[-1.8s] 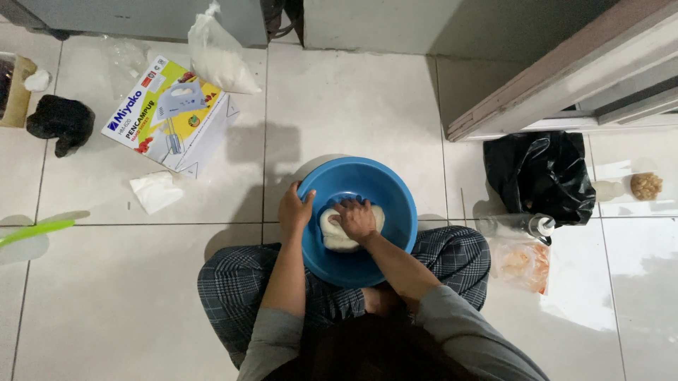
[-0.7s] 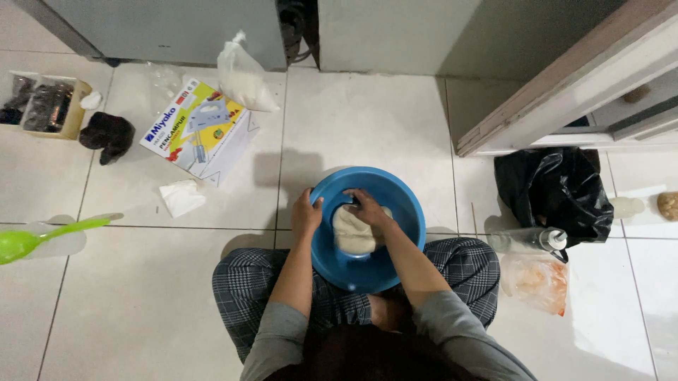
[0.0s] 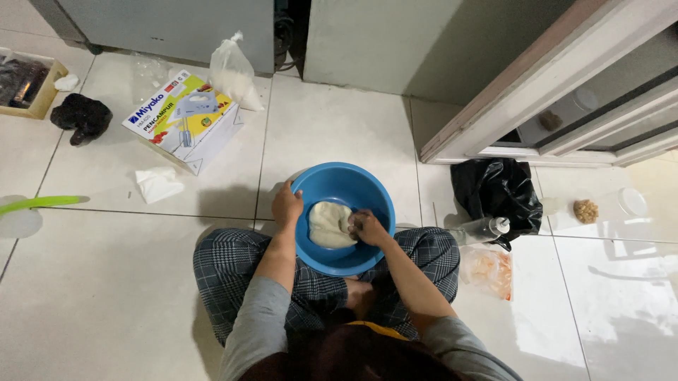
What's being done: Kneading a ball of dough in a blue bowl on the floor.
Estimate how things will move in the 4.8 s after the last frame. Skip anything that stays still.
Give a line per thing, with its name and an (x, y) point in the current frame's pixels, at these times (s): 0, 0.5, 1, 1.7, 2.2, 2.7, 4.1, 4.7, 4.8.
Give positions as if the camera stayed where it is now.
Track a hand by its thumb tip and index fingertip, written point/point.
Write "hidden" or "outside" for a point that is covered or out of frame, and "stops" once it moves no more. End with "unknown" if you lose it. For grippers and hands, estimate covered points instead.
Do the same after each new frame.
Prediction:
white dough ball: (332, 225) (318, 235) (323, 229) (323, 221) (326, 205) (328, 210) (330, 250) stops
right hand: (351, 230)/(353, 222) (321, 255)/(321, 235) (314, 229)/(311, 219) (312, 205)/(322, 198) (335, 182)/(329, 185) (340, 185)/(332, 182) (322, 251)/(325, 228) (306, 258)/(316, 240) (306, 253)/(316, 239)

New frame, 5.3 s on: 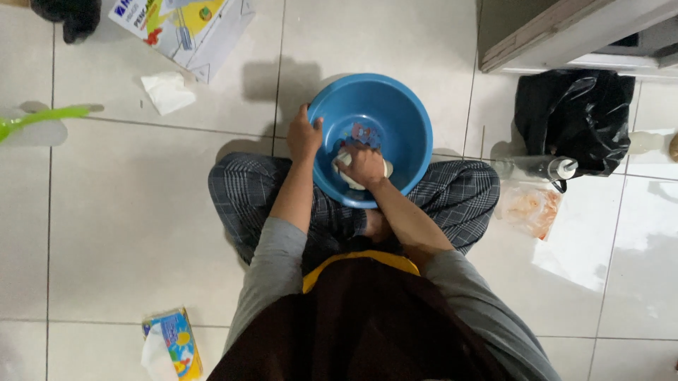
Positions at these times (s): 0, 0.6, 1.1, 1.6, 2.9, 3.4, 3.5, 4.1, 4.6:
white dough ball: (359, 170) (376, 132) (358, 147) (354, 145) (371, 145) (366, 147) (365, 146) (367, 141) (363, 145)
blue plastic bowl: (368, 141) (363, 122) (362, 124) (363, 123) (364, 132) stops
left hand: (319, 119)/(306, 107) (307, 124)/(304, 112) (309, 129)/(300, 111) (312, 130)/(302, 113) (313, 132)/(303, 120) stops
right hand: (338, 162)/(345, 153) (399, 117)/(400, 115) (369, 150)/(369, 134) (357, 174)/(333, 134) (344, 147)/(368, 120) (356, 141)/(368, 128) (358, 137)/(371, 126) (365, 118)/(378, 119) (362, 135)/(375, 115)

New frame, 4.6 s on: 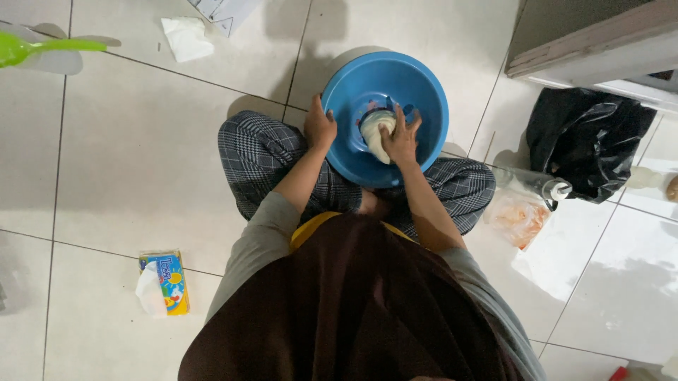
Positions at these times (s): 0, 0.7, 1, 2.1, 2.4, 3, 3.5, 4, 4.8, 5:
white dough ball: (379, 134) (382, 125) (378, 119) (375, 123) (376, 118) (380, 117) (378, 136) (388, 136) (363, 136) (362, 125)
right hand: (380, 124)/(397, 104) (366, 156)/(378, 105) (377, 135)/(385, 99) (361, 126)/(373, 101) (355, 126)/(370, 90) (356, 117)/(375, 93) (363, 137)/(381, 126) (394, 130)/(417, 131) (354, 130)/(369, 122) (359, 104)/(369, 112)

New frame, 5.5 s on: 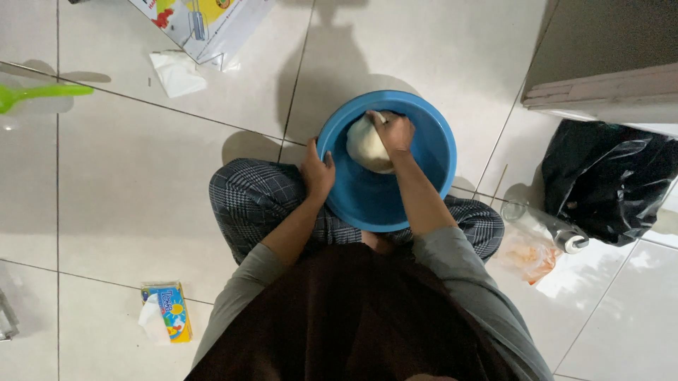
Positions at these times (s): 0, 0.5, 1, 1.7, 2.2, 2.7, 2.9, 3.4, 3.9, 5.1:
white dough ball: (373, 142) (372, 159) (366, 191) (388, 172) (370, 177) (367, 188) (365, 200) (366, 180) (366, 173) (364, 196)
right hand: (371, 111)/(377, 115) (368, 134)/(380, 121) (359, 193)/(366, 179) (384, 181)/(389, 176) (391, 147)/(392, 140) (363, 169)/(376, 165) (350, 186)/(373, 185) (346, 172)/(360, 160) (351, 150)/(363, 150) (363, 207)/(371, 190)

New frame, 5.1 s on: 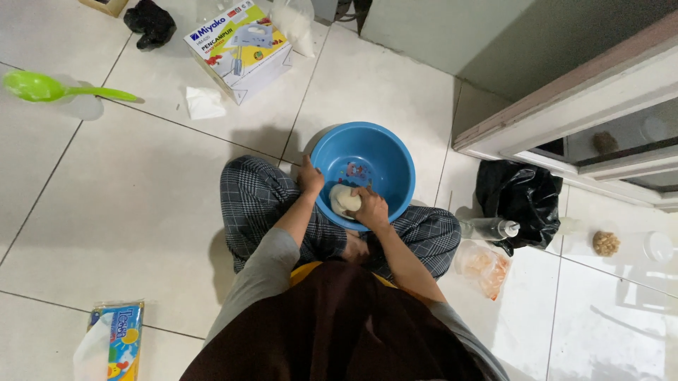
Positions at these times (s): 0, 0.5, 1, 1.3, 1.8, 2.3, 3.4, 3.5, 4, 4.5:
white dough ball: (346, 201) (367, 163) (351, 192) (351, 195) (355, 195) (357, 179) (362, 176) (372, 163) (357, 174) (349, 183)
blue plastic bowl: (361, 176) (359, 179) (359, 179) (360, 180) (356, 183) (361, 190) (366, 169) stops
left hand: (316, 167)/(309, 155) (314, 167)/(306, 155) (315, 167)/(304, 157) (317, 167)/(305, 157) (316, 163)/(303, 160) (316, 172)/(304, 168) (322, 156)/(309, 147) (320, 156)/(309, 147) (317, 159)/(305, 150) (320, 161)/(309, 154)
right hand: (345, 213)/(353, 194) (365, 173)/(378, 167) (360, 181)/(367, 177) (346, 162)/(352, 156) (329, 193)/(340, 182) (346, 151)/(347, 152) (355, 180)/(365, 162) (374, 159)/(391, 147) (364, 175)/(373, 168) (331, 168)/(334, 167)

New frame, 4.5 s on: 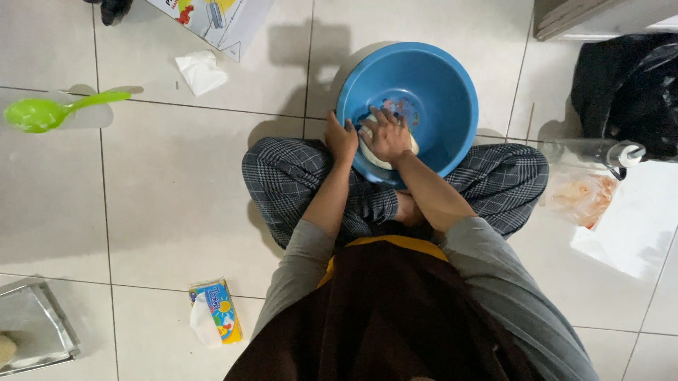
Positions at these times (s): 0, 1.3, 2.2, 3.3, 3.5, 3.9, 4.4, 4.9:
white dough ball: (386, 144) (398, 123) (395, 126) (399, 128) (404, 132) (389, 126) (383, 131) (391, 130)
left hand: (347, 120)/(333, 113) (348, 119)/(338, 106) (342, 121)/(328, 111) (343, 115)/(328, 102) (341, 117)/(325, 101) (340, 118)/(325, 103) (339, 115)/(324, 100) (340, 129)/(326, 114)
right hand: (360, 132)/(365, 127) (402, 124)/(411, 115) (405, 130)/(411, 120) (385, 141)/(383, 124) (394, 132)/(407, 117) (387, 133)/(407, 119) (358, 139)/(374, 115) (363, 105)/(378, 109)

